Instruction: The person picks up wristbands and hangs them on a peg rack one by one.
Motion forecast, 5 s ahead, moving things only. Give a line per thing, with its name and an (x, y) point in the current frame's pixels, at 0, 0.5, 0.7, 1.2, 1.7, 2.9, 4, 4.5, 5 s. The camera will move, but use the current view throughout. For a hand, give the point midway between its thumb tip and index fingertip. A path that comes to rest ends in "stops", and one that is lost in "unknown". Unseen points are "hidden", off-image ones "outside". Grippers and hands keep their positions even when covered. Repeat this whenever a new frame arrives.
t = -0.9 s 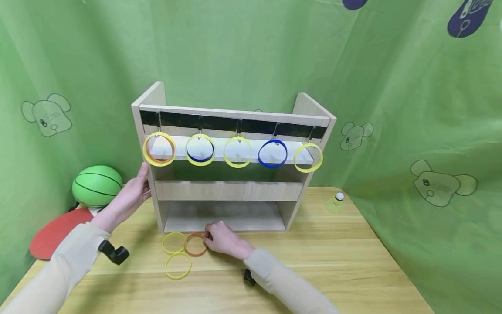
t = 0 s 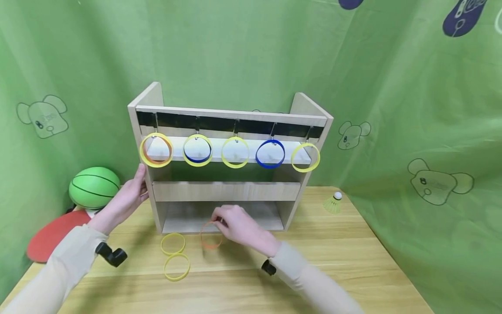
orange wristband: (212, 235) (229, 196) (234, 173) (236, 151) stops
yellow wristband: (177, 267) (177, 267) (177, 267) (177, 267) (177, 267) (176, 266) (216, 244) (256, 197) (271, 155)
right hand: (226, 220) (245, 181) (251, 160) (254, 137) (256, 141) (203, 255) (230, 229) (271, 183) (292, 141)

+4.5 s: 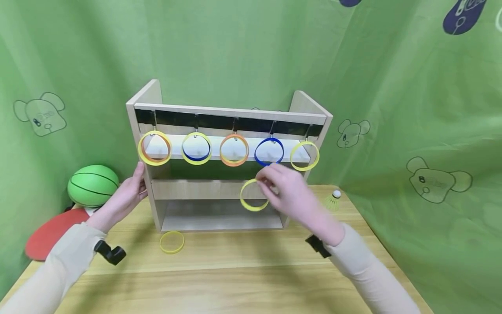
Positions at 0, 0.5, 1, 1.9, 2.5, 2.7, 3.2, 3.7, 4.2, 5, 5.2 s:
yellow wristband: (255, 195) (271, 153) stops
yellow wristband: (172, 242) (172, 242) (172, 242) (172, 242) (172, 242) (171, 242) (175, 250) (202, 243) (253, 216) (307, 154) (307, 155)
right hand: (270, 181) (291, 139) (291, 138) (214, 230) (198, 237) (197, 239) (201, 239) (221, 229) (270, 202) (329, 140) (327, 141)

